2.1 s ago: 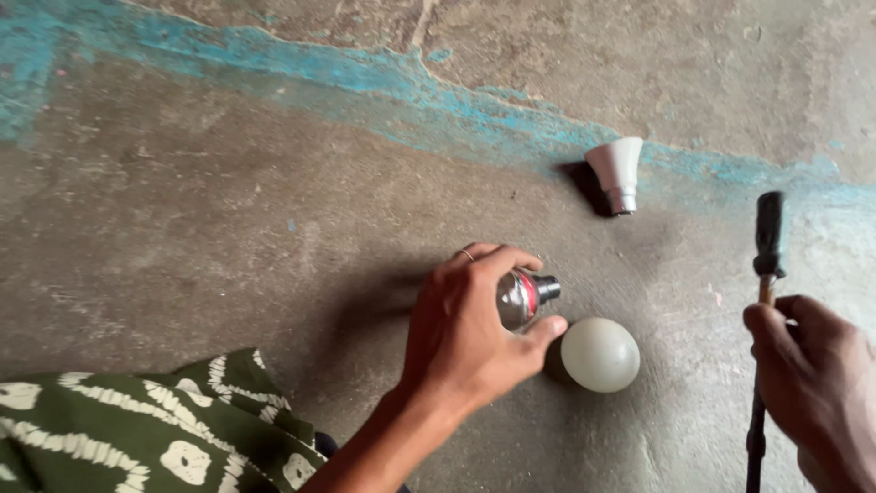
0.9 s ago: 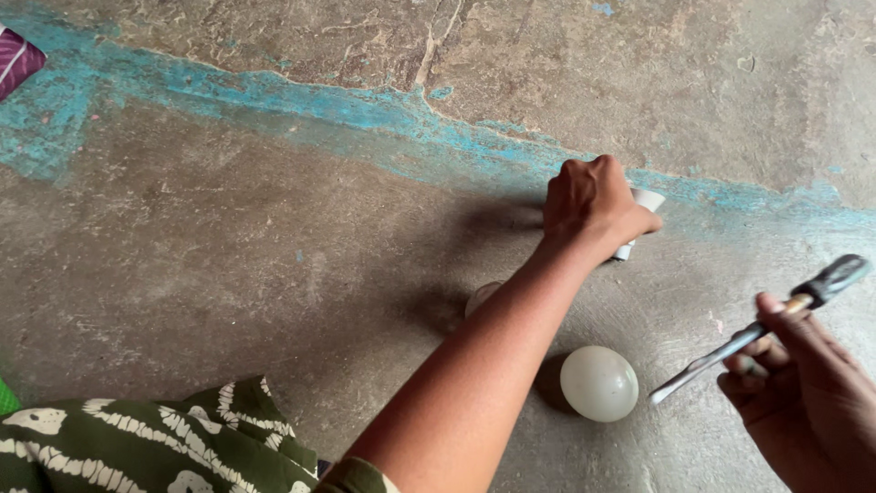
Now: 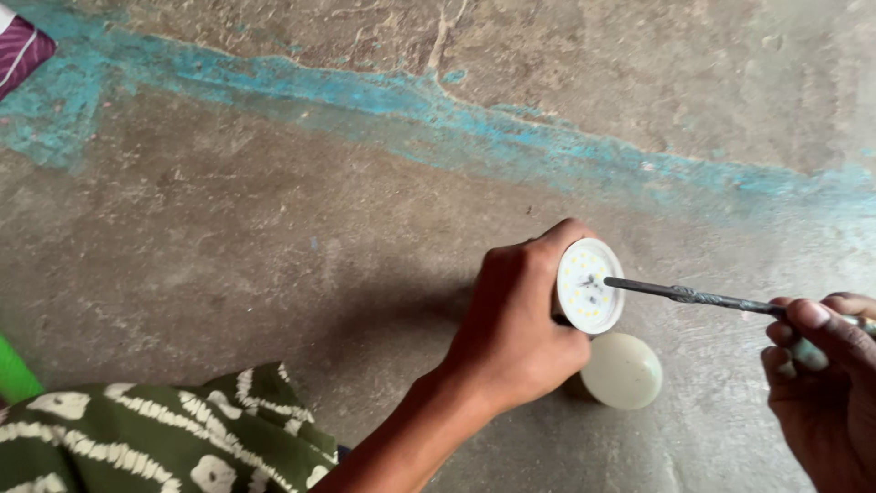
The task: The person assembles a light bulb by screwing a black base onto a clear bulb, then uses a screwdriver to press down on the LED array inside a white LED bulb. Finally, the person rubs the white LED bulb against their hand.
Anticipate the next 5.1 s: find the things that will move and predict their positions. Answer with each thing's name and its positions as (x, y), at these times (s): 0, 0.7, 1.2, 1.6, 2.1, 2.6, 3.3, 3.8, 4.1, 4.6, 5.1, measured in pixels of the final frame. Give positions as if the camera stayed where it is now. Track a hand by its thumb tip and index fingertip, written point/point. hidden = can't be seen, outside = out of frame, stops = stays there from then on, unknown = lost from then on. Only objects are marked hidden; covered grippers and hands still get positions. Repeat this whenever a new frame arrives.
white LED bulb body: (589, 285) (590, 285) (590, 285) (581, 281) (580, 264) (582, 278) (574, 277) (573, 277) (577, 279) (578, 276) (584, 278)
black-handled screwdriver: (766, 308) (763, 312) (783, 307) (770, 309) (786, 298) (786, 302) (774, 304) (777, 308) (765, 316) (781, 310) (786, 316)
left hand: (588, 318)/(598, 269) (597, 316)/(608, 270) (593, 311)/(619, 268) (594, 306)/(606, 265) (623, 274)/(613, 259) (591, 272)/(609, 267) (575, 274)/(602, 270) (574, 273)/(601, 268) (573, 278)/(598, 271) (570, 273)/(600, 268) (573, 273)/(604, 265)
right hand: (817, 315)/(835, 315) (804, 313)/(814, 324) (806, 303)/(814, 316) (802, 304)/(810, 316) (834, 304)/(828, 310) (835, 312)/(832, 315) (825, 309)/(823, 311) (828, 315)/(826, 317) (816, 320)/(817, 331) (830, 314)/(821, 317) (831, 315)/(824, 323)

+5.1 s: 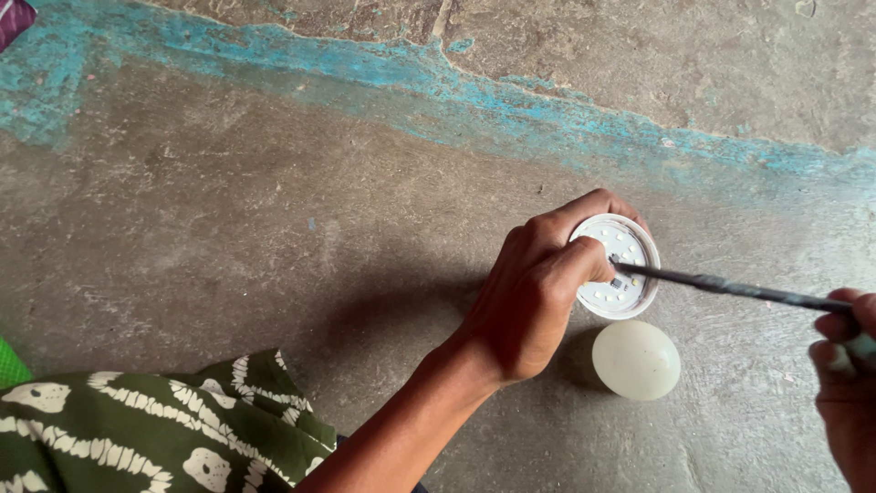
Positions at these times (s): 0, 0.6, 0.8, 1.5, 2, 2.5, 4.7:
white LED bulb body: (615, 266) (611, 252) (624, 262) (607, 262) (601, 264) (600, 268) (586, 268)
black-handled screwdriver: (813, 303) (767, 302) (773, 301) (797, 290) (788, 300) (786, 304) hidden
left hand: (595, 258)/(628, 250) (599, 250)/(626, 234) (616, 252)/(640, 241) (605, 273)/(624, 247) (599, 258)/(622, 249) (595, 256)/(620, 255) (595, 246)/(603, 259)
right hand: (863, 303)/(854, 311) (807, 304)/(802, 312) (812, 293)/(811, 319) (845, 301)/(846, 304) (842, 299)/(851, 313) (840, 295)/(840, 302) unknown

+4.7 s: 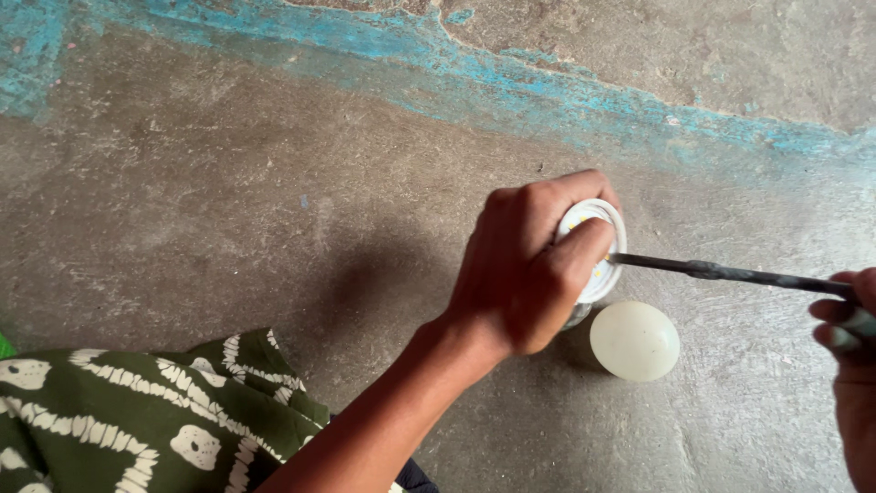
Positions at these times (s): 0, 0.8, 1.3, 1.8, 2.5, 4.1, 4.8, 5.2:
white LED bulb body: (591, 249) (599, 231) (605, 239) (611, 250) (623, 243) (612, 226) (620, 230) (599, 220)
black-handled screwdriver: hidden (820, 274) (801, 276) (815, 276) (825, 269) (821, 267) (783, 298) (806, 279)
left hand: (603, 226)/(609, 241) (598, 214)/(617, 224) (601, 217)/(620, 231) (618, 229)/(628, 239) (623, 272)/(625, 241) (606, 242)/(607, 235) (608, 244)/(611, 221) (603, 230)/(609, 217)

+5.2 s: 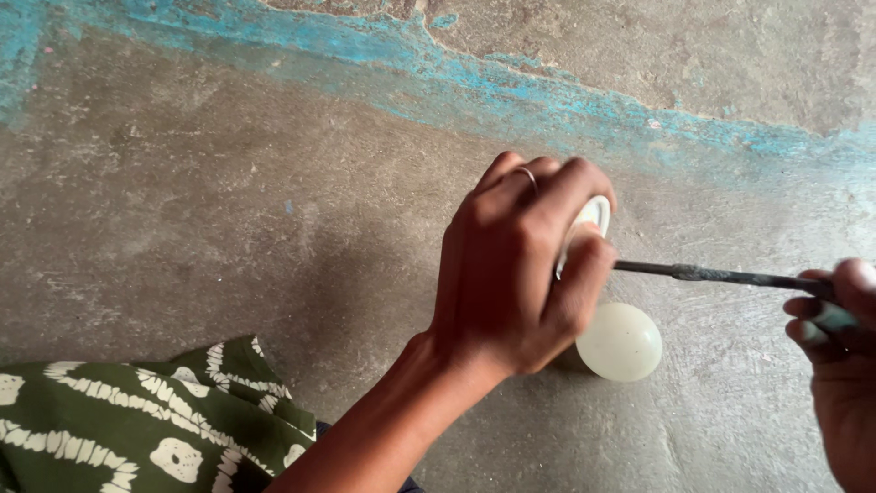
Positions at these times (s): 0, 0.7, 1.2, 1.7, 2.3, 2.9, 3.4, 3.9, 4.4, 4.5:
white LED bulb body: (586, 227) (623, 245) (664, 311) (668, 342) (697, 342) (725, 342) (749, 352) (706, 322) (663, 295) (666, 294)
black-handled screwdriver: (786, 282) (664, 352) stops
left hand: (590, 237)/(596, 224) (639, 244)/(632, 261) (729, 331)/(683, 262) (768, 440)/(704, 248) (684, 327)/(698, 284) (659, 346)/(643, 330) (667, 369)/(649, 342) (679, 317)/(687, 293) (645, 322)/(650, 257) (646, 327)/(651, 255)
right hand: (858, 283)/(846, 286) (677, 361)/(711, 336) (703, 321)/(679, 300) (675, 345)/(648, 309) (766, 267)/(713, 273) (785, 308)/(750, 292) (793, 327)/(769, 300) (746, 278)/(699, 293) (704, 304)/(679, 259) (697, 342)/(688, 275)

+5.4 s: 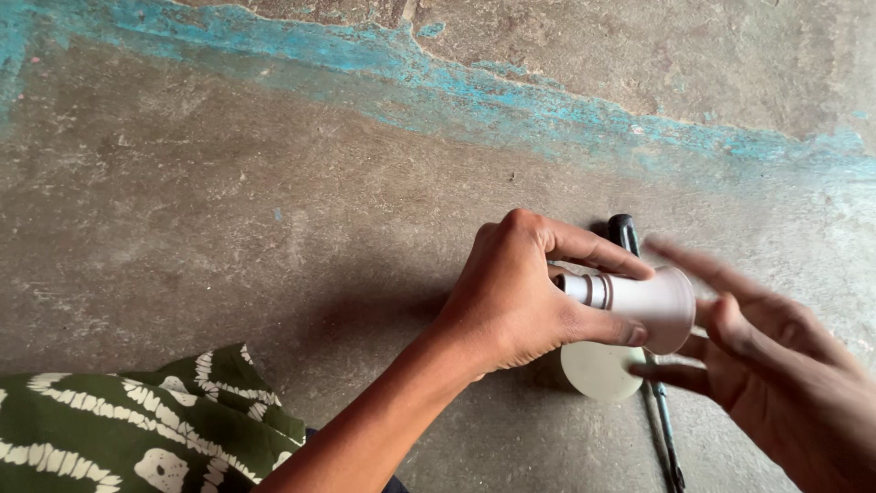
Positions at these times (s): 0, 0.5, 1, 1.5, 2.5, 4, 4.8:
white LED bulb body: (635, 301) (640, 303) (645, 303) (639, 305) (634, 300) (677, 290) (635, 318)
left hand: (635, 344)/(642, 278) (641, 338)/(642, 272) (635, 343)/(641, 271) (644, 343)/(651, 269) (639, 348)/(638, 271) (653, 271)/(613, 185) (544, 171)/(575, 155)
right hand: (701, 307)/(654, 265) (684, 342)/(668, 278) (698, 310)/(663, 268) (705, 334)/(673, 269) (700, 334)/(670, 264) (736, 312)/(702, 252) (644, 371)/(669, 293)

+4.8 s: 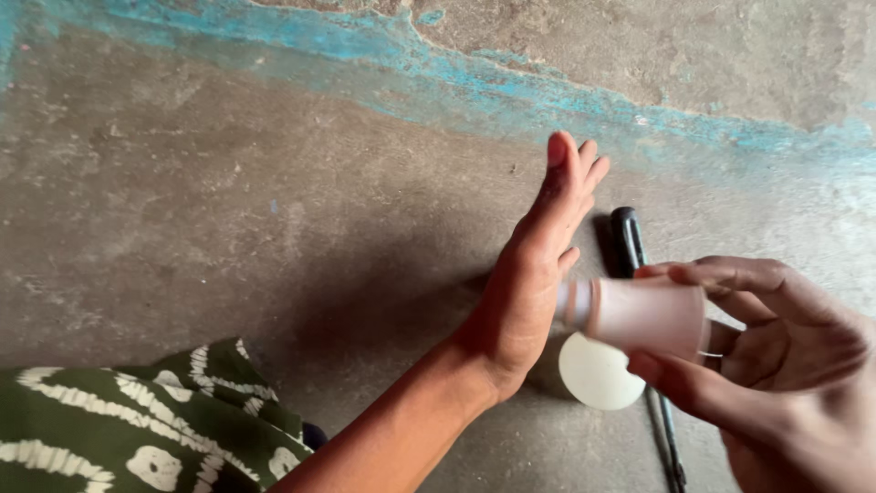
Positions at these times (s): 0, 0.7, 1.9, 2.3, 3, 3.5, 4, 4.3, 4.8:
white LED bulb body: (637, 314) (623, 314) (640, 299) (644, 309) (663, 320) (667, 336) (658, 345) (691, 291) (684, 299)
left hand: (545, 162)/(575, 145) (542, 158)/(581, 148) (554, 164)/(617, 126) (559, 147)/(580, 113) (551, 146)/(588, 128) (548, 142)/(591, 123) (537, 157)/(582, 113) (567, 165)/(611, 112) (578, 187)/(605, 111)
right hand: (645, 368)/(672, 288) (637, 353)/(663, 283) (644, 339)/(667, 267) (645, 354)/(667, 276) (656, 369)/(692, 282) (653, 379)/(676, 307) (647, 382)/(661, 300) (693, 336)/(731, 255) (670, 335)/(717, 260)

